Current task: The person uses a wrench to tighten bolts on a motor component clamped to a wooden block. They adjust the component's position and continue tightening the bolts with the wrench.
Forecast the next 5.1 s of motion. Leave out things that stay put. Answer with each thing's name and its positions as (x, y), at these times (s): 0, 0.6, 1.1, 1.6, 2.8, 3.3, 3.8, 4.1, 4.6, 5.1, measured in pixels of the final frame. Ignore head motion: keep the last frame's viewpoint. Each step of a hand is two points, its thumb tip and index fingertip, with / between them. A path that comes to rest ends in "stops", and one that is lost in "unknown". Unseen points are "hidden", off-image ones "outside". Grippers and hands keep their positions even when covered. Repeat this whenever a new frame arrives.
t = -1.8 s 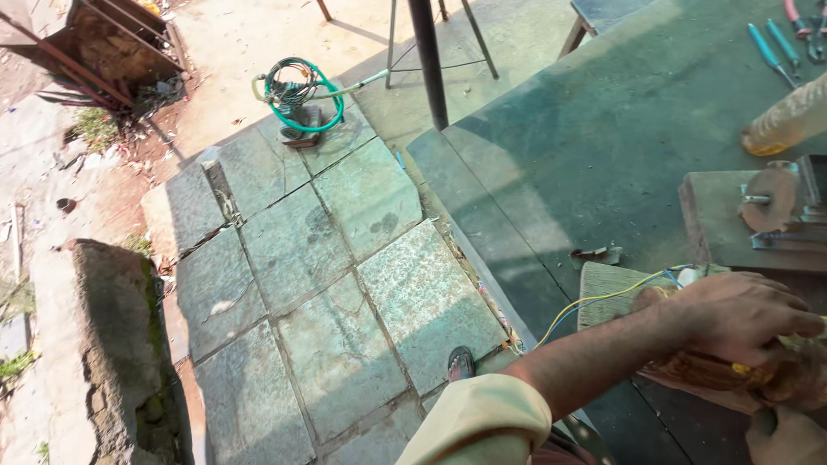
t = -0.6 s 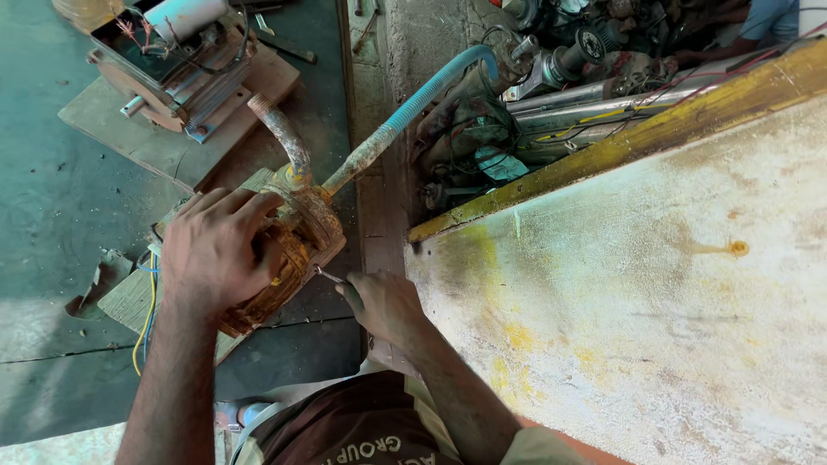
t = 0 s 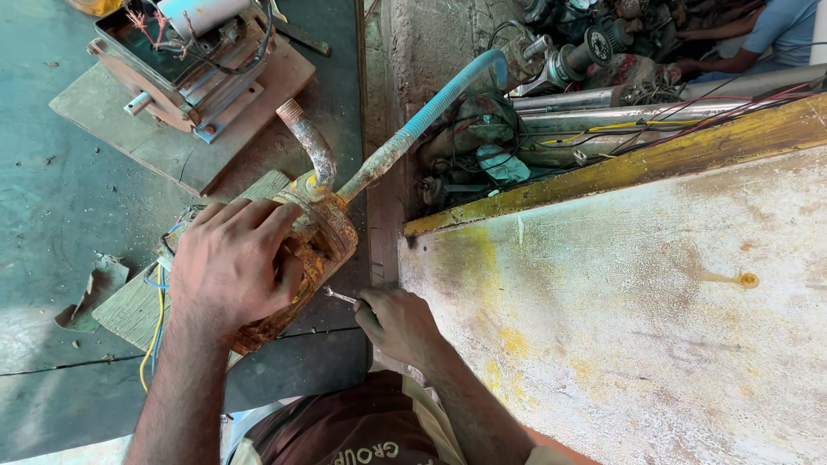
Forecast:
small steel wrench: (346, 298) (350, 303) (351, 302) (353, 302) (355, 305) (361, 301) stops
right hand: (360, 311)/(363, 310) (363, 316)/(366, 316) (364, 314)/(366, 313) (363, 315)/(365, 313) (368, 317)/(369, 318) (371, 312)/(375, 313) (377, 319)/(380, 316) (375, 317)/(378, 318) stops

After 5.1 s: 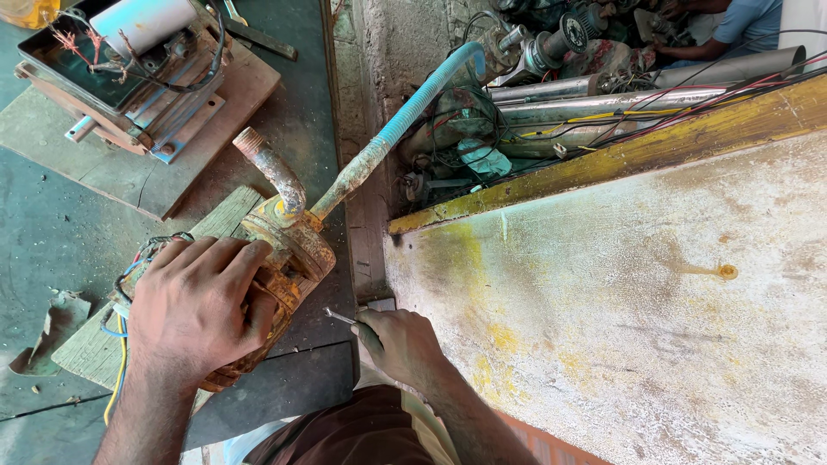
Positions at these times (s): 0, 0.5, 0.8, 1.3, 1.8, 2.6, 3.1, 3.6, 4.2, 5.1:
left hand: (261, 291)/(260, 248) (263, 288)/(261, 245) (262, 285)/(262, 244) (266, 284)/(264, 241) (264, 285)/(263, 242) (244, 280)/(246, 241) (253, 286)/(255, 245) (252, 286)/(254, 245) (250, 286)/(251, 246) (260, 273)/(257, 240)

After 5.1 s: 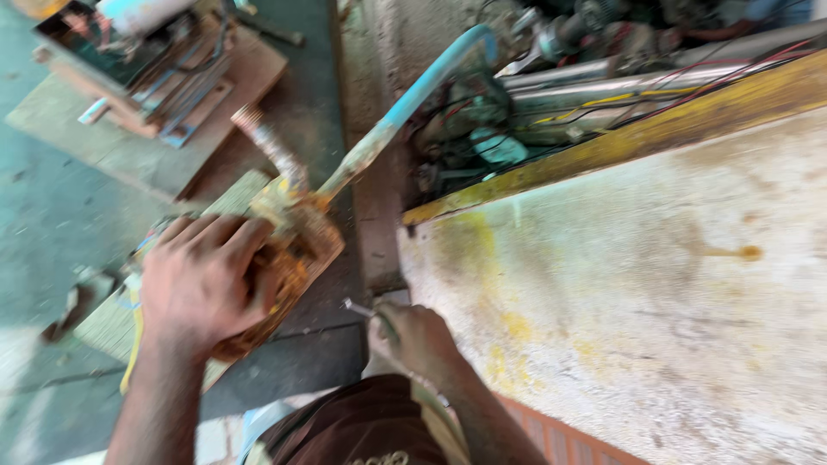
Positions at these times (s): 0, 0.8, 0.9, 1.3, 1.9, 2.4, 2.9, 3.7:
small steel wrench: (363, 310) (335, 261) (331, 258) (330, 266) (332, 262) (324, 259) (334, 262) (324, 260)
rusty yellow pump motor with blue hose: (258, 271) (277, 270) (275, 271) (274, 271) (275, 267) stops
left hand: (268, 261)/(265, 230) (277, 256)/(279, 221) (276, 255)/(278, 223) (271, 256)/(275, 223) (270, 254)/(274, 220) (268, 260)/(272, 221) (270, 257)/(273, 218) (272, 255)/(278, 217)
right hand: (381, 325)/(380, 316) (348, 277)/(350, 265) (344, 274)/(345, 259) (342, 287)/(353, 289) (349, 278)/(357, 272) (346, 283)/(351, 278) (348, 276)/(356, 276) (341, 279)/(344, 274)

